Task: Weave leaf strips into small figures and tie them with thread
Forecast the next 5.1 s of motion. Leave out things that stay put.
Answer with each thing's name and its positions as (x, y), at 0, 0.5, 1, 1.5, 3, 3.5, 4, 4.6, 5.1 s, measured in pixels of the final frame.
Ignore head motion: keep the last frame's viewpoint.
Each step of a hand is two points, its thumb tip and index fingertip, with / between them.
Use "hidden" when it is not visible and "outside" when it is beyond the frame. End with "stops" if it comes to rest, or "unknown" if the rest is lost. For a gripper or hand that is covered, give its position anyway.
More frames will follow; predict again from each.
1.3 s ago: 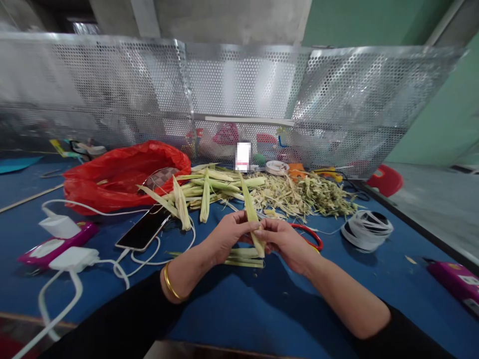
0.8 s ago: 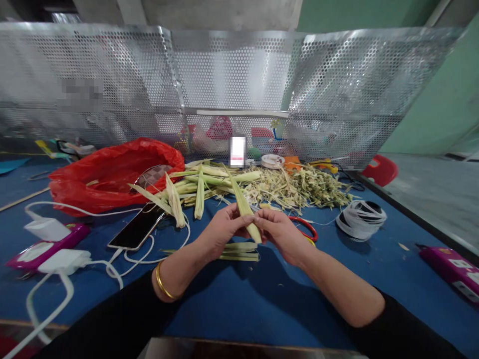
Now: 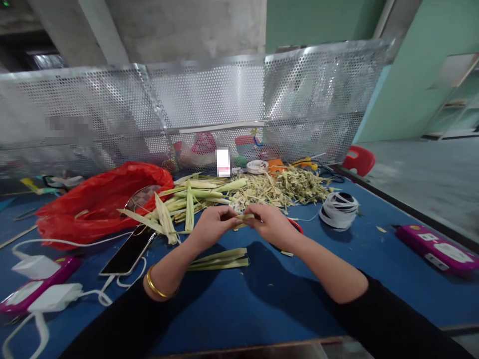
scissors with red and yellow handles: (292, 227) (270, 232) (265, 222) (282, 224) (262, 232) (263, 227) (273, 229) (284, 226) (284, 226)
narrow yellow-green corn husk: (241, 219) (227, 216) (215, 212) (215, 210) (221, 216) (222, 213) (232, 221) (240, 245) (239, 207)
left hand: (242, 220)/(238, 224) (233, 213)/(228, 215) (223, 203)/(219, 207) (221, 202)/(216, 206) (230, 207)/(225, 210) (229, 210)/(226, 211) (235, 220)/(235, 223) (238, 233)/(230, 233) (246, 220)/(248, 224)
right hand: (247, 220)/(245, 222) (282, 235)/(271, 223) (256, 226)/(256, 215) (279, 226)/(282, 214) (249, 235)/(257, 228) (251, 229)/(257, 224) (266, 219)/(267, 216) (255, 250)/(256, 252) (244, 230)/(250, 232)

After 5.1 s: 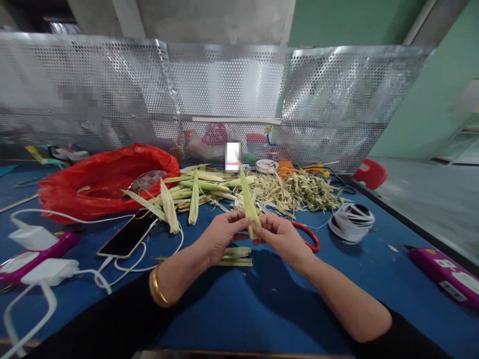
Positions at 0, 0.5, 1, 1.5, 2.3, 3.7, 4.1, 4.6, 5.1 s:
narrow yellow-green corn husk: (249, 204) (253, 210) (252, 211) (252, 210) (257, 212) (259, 256) (241, 258) (247, 261) (219, 255)
left hand: (256, 219)/(256, 222) (260, 225)/(251, 231) (262, 228)/(253, 233) (260, 228)/(254, 234) (258, 222)/(251, 227) (270, 236)/(263, 249) (260, 228)/(256, 239) (263, 229)/(252, 234) (247, 223)/(240, 228)
right hand: (252, 229)/(257, 231) (252, 229)/(256, 235) (255, 231)/(256, 236) (258, 233)/(260, 239) (261, 223)/(261, 227) (254, 229)/(262, 242) (268, 223)/(276, 239) (251, 232)/(260, 245) (272, 222)/(283, 234)

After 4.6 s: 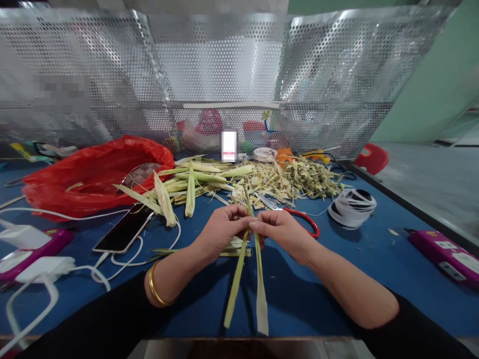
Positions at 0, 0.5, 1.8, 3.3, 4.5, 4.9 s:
narrow yellow-green corn husk: (244, 251) (214, 247) (244, 246) (224, 199) (220, 218) (218, 213)
left hand: (260, 219)/(249, 224) (243, 213)/(235, 219) (249, 208)/(249, 203) (231, 193)/(234, 204) (209, 220)/(212, 223) (201, 215)/(199, 223)
right hand: (248, 223)/(258, 234) (270, 212)/(281, 223) (242, 215)/(250, 222) (239, 229)/(244, 243) (237, 216)/(241, 222) (252, 208)/(257, 217)

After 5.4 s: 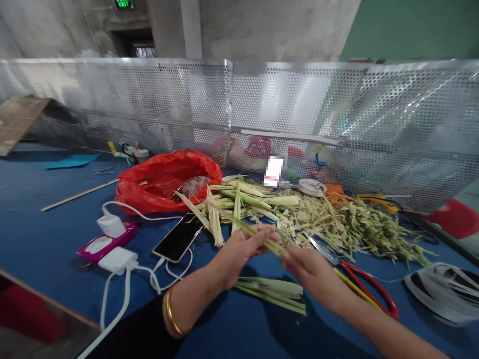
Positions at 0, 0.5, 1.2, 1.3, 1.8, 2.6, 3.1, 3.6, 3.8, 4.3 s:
narrow yellow-green corn husk: (260, 237) (163, 197) (201, 199) (209, 203) (250, 208) (254, 222) (259, 213) (253, 215) (249, 211) (237, 206)
folded light green corn husk: (237, 206) (237, 206) (240, 203) (243, 203) (269, 212) (278, 216) (277, 224) (274, 224) (274, 211) (295, 192)
wide pale corn husk leaf: hidden hidden hidden hidden hidden hidden hidden (274, 247) (270, 241) (259, 218)
left hand: (270, 229)/(275, 230) (181, 186)/(189, 194) (222, 197)/(219, 205) (233, 204)/(227, 211) (277, 223)/(263, 226) (283, 225)/(267, 230) (285, 229)/(275, 232) (270, 229)/(264, 230) (267, 224)/(261, 227) (258, 212)/(253, 216)
right hand: (285, 250)/(290, 270) (256, 231)/(257, 233) (235, 212)/(243, 221) (239, 211)/(249, 222) (276, 228)/(282, 242) (284, 227)/(283, 235) (282, 231)/(280, 239) (282, 234)/(284, 243) (287, 231)/(285, 237) (299, 203)/(298, 210)

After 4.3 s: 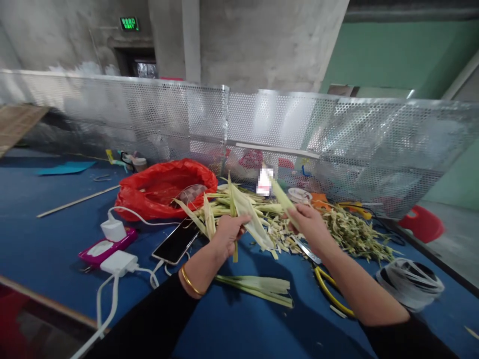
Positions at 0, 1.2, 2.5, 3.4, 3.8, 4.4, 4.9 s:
scissors with red and yellow handles: (320, 272) (320, 272) (324, 266) (328, 263) (325, 263) (368, 280) (368, 280)
narrow yellow-green corn husk: (233, 211) (282, 238) (264, 215) (263, 216) (256, 201) (259, 208) (254, 202)
folded light green corn husk: (283, 198) (231, 210) stops
wide pale corn husk leaf: (252, 221) (298, 249) (256, 238) (259, 240) (267, 230) (282, 232) (287, 252)
left hand: (251, 216)/(246, 220) (291, 245)/(287, 250) (269, 227)/(267, 230) (273, 230)/(271, 233) (280, 216)/(275, 218) (284, 212)/(276, 218) (282, 210)/(277, 219)
right hand: (286, 208)/(285, 215) (312, 247)/(315, 260) (313, 271)/(308, 252) (313, 257)/(312, 250) (319, 262)/(319, 257) (287, 211)/(287, 215) (285, 217)/(288, 222)

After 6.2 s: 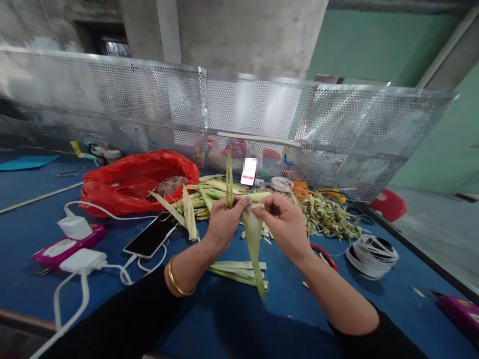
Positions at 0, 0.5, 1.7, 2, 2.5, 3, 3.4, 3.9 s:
narrow yellow-green corn husk: (230, 189) (221, 186) (220, 189) (214, 188) (207, 187) (199, 168) hidden hidden
wide pale corn husk leaf: (253, 237) (253, 233) (259, 211) (281, 195) (393, 174) (289, 221) (292, 264) (265, 247)
left hand: (253, 197)/(248, 210) (246, 192)/(242, 202) (244, 193)/(236, 203) (237, 192)/(230, 199) (228, 191)/(221, 200) (213, 181)/(203, 180) (227, 211)/(223, 192) (258, 243)/(256, 251)
right hand: (255, 207)/(261, 213) (254, 210)/(257, 214) (262, 203)/(261, 213) (279, 200)/(274, 203) (346, 191)/(334, 185) (278, 211)/(271, 204) (269, 244)/(268, 243) (270, 255)/(276, 262)

